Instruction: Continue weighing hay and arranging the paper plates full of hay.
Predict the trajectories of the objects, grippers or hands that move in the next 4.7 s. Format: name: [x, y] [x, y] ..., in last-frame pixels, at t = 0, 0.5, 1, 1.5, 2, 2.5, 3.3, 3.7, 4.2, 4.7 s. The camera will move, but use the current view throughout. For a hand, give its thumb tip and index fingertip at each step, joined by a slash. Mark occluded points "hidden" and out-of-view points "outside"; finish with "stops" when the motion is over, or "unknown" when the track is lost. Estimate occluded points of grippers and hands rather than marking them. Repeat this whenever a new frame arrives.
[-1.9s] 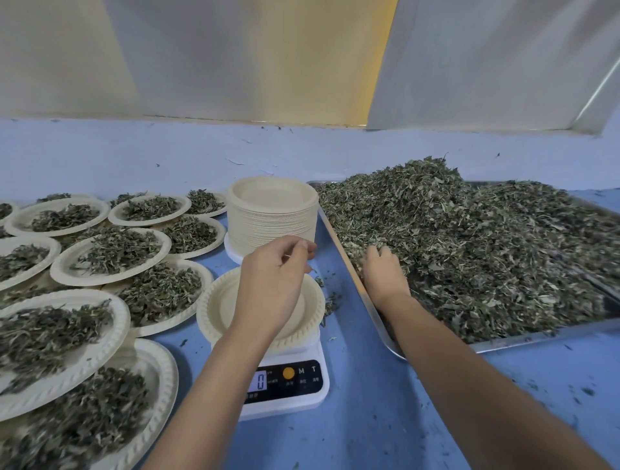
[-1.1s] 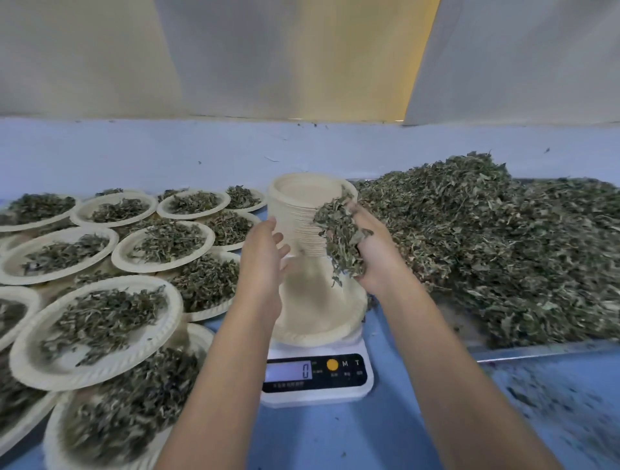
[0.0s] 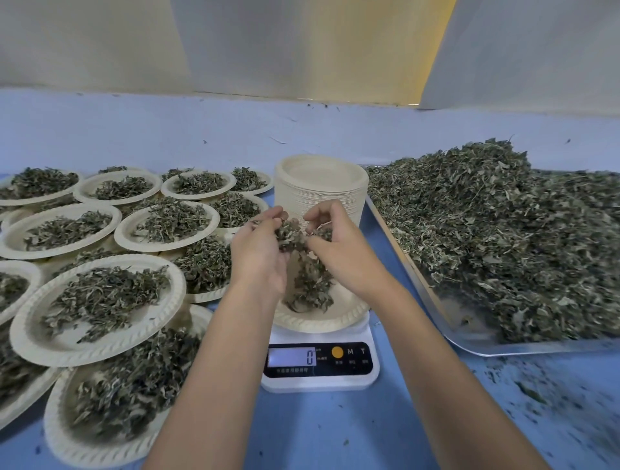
large handful of hay: [298, 237] [284, 231] [292, 220] [300, 220] [280, 215] [279, 216] [298, 234] [321, 280] stops
left hand: [277, 225]/[285, 209] [270, 214]/[276, 201] [277, 205]/[287, 187] [284, 212]/[296, 198] [269, 209]/[279, 191] [270, 209]/[279, 192] [298, 212]/[310, 203] [290, 200]/[309, 197] [286, 197]/[308, 193] [315, 204]/[339, 201]
right hand: [306, 238]/[305, 214] [316, 228]/[306, 219] [281, 235]/[285, 196] [307, 226]/[308, 208] [303, 227]/[303, 231] [312, 211]/[307, 215] [319, 216]/[315, 207] [323, 217]/[317, 207] [327, 219]/[317, 210] [419, 224]/[410, 203]

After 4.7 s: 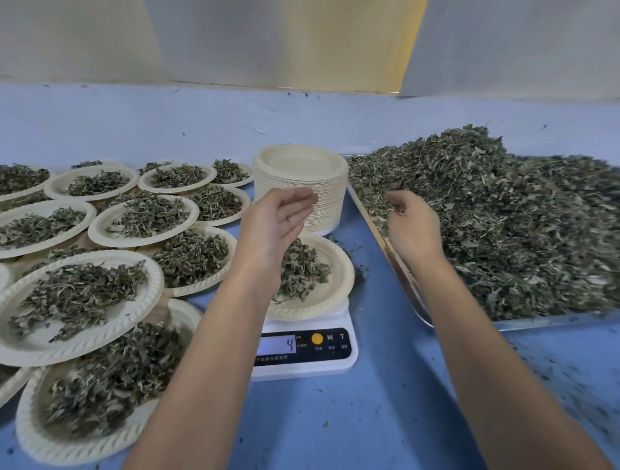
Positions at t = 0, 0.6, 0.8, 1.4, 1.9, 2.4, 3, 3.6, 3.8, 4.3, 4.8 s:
small bunch of hay: hidden hidden hidden hidden [402, 199] [295, 217] [301, 212] [300, 203] [300, 207] [293, 208] hidden
left hand: [291, 193]/[315, 188] [305, 201]/[328, 198] [304, 203]/[327, 198] [298, 209]/[321, 202] [278, 197]/[301, 190] [246, 189]/[268, 179] [245, 191]/[265, 179] [242, 192]/[262, 181] stops
right hand: [398, 211]/[389, 190] [380, 231]/[394, 210] [378, 219]/[375, 215] [377, 227]/[379, 228] [407, 179]/[397, 194] [285, 202]/[285, 205] [286, 208]/[286, 194] [293, 190]/[290, 179] [289, 195]/[287, 188] [281, 205]/[281, 197] [282, 205]/[279, 204]

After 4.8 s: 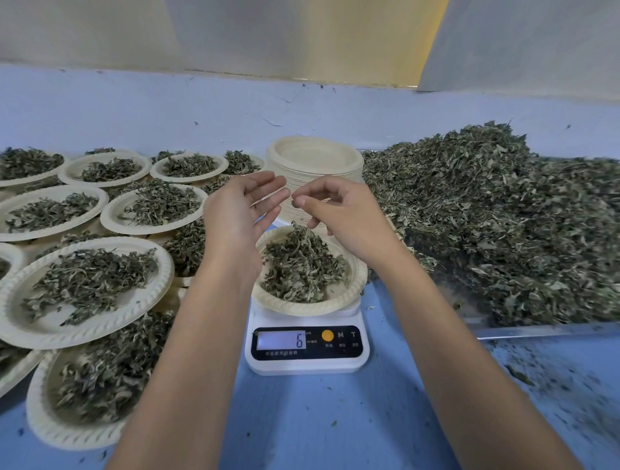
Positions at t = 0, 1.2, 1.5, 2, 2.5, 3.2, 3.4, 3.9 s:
pinch of hay: hidden hidden hidden hidden hidden [340, 200] [313, 206] [298, 205]
left hand: [252, 185]/[274, 173] [310, 194]/[335, 191] [308, 196]/[331, 193] [304, 199]/[329, 195] [288, 192]/[312, 188] [252, 180]/[275, 172] [240, 180]/[263, 169] [244, 183]/[265, 171]
right hand: [295, 197]/[294, 196] [400, 232]/[410, 210] [390, 223]/[398, 203] [390, 220]/[393, 207] [398, 227]/[390, 221] [322, 194]/[318, 181] [294, 210]/[293, 196] [292, 194]/[293, 191]

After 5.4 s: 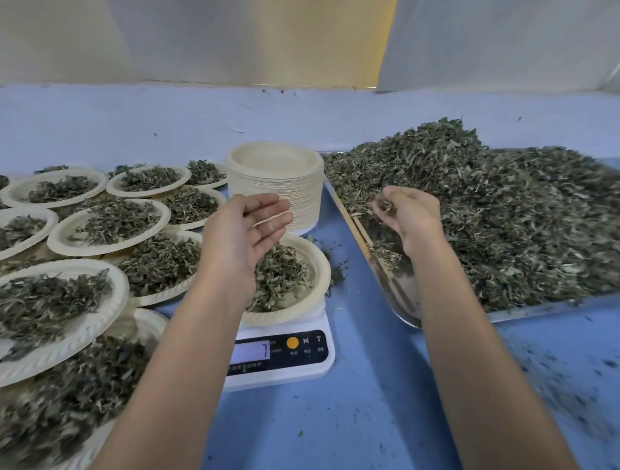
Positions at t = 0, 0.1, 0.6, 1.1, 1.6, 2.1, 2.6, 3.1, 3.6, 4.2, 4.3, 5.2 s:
tuft of hay: hidden hidden hidden hidden hidden [260, 238] [269, 207] [232, 234] [224, 238] [243, 229] [247, 221] [219, 236]
left hand: [251, 202]/[275, 196] [258, 205]/[283, 198] [263, 205]/[283, 198] [195, 216]/[208, 191] [194, 248]/[202, 228] [193, 245]/[201, 223] [190, 226]/[200, 203] [210, 208]/[236, 199] [223, 213]/[235, 201] [231, 224]/[242, 214] [226, 221]/[236, 212] [224, 214]/[231, 208]
right hand: [383, 194]/[381, 192] [396, 198]/[389, 197] [376, 217]/[371, 204] [319, 205]/[304, 195] [317, 221]/[300, 210] [245, 243]/[256, 219] [270, 204]/[269, 187] [232, 230]/[220, 208] [232, 227]/[214, 214] [267, 211]/[248, 200] [282, 199]/[265, 191] [221, 223]/[214, 207]

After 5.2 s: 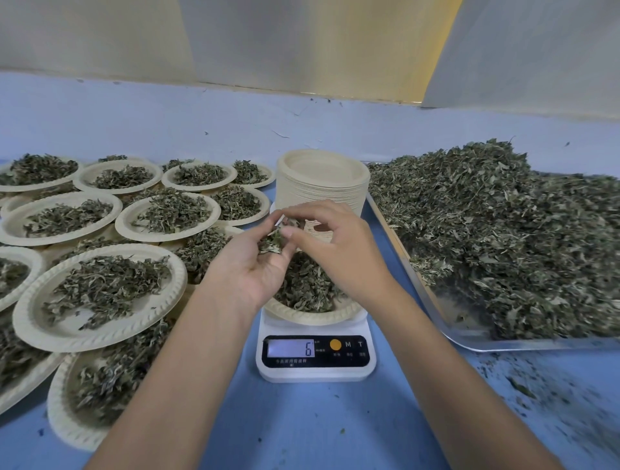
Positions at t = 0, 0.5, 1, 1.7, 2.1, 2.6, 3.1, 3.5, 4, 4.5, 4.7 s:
paper plate for hay: [314, 282] [314, 282] [314, 282] [314, 282] [314, 282] [314, 282] [314, 282] [314, 282] [314, 282] [308, 272] [284, 253]
tuft of hay: [278, 237] [281, 239] [259, 236] [270, 239] [363, 226] [435, 257] hidden hidden hidden hidden hidden
left hand: [282, 217]/[291, 212] [288, 218]/[299, 210] [267, 216]/[276, 207] [280, 218]/[289, 212] [360, 216]/[363, 198] [435, 218]/[446, 226] [442, 231]/[456, 230] [374, 222]/[398, 199] [246, 225]/[253, 212] [248, 241]/[254, 237] [223, 229]/[234, 219]
right hand: [283, 226]/[277, 210] [292, 228]/[282, 217] [316, 217]/[308, 211] [319, 216]/[315, 212] [380, 217]/[378, 210] [439, 245]/[441, 243] [443, 242]/[452, 232] [406, 222]/[398, 215] [370, 241]/[366, 229] [355, 247]/[357, 217] [341, 240]/[340, 203]

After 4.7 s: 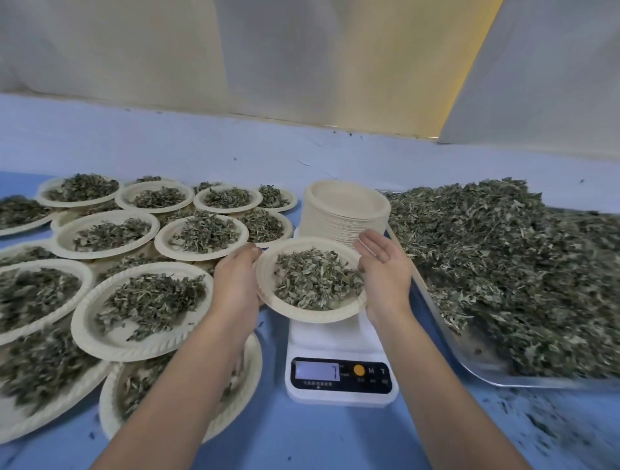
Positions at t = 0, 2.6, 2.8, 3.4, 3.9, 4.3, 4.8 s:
paper plate for hay: [312, 279] [10, 229] stops
empty paper plate: [349, 200] [349, 200] [349, 200] [349, 200] [346, 197] [347, 194] [332, 211]
left hand: [255, 253]/[266, 245] [105, 195]/[116, 193] [227, 182]/[232, 180] [290, 209]/[300, 205] [292, 216]/[305, 212] [297, 214]/[306, 211] [292, 217]/[292, 218]
right hand: [363, 268]/[363, 233] [212, 190]/[218, 180] [260, 184]/[265, 174] [329, 202]/[327, 206] [332, 205]/[328, 212] [340, 201]/[327, 193] [344, 213]/[346, 197]

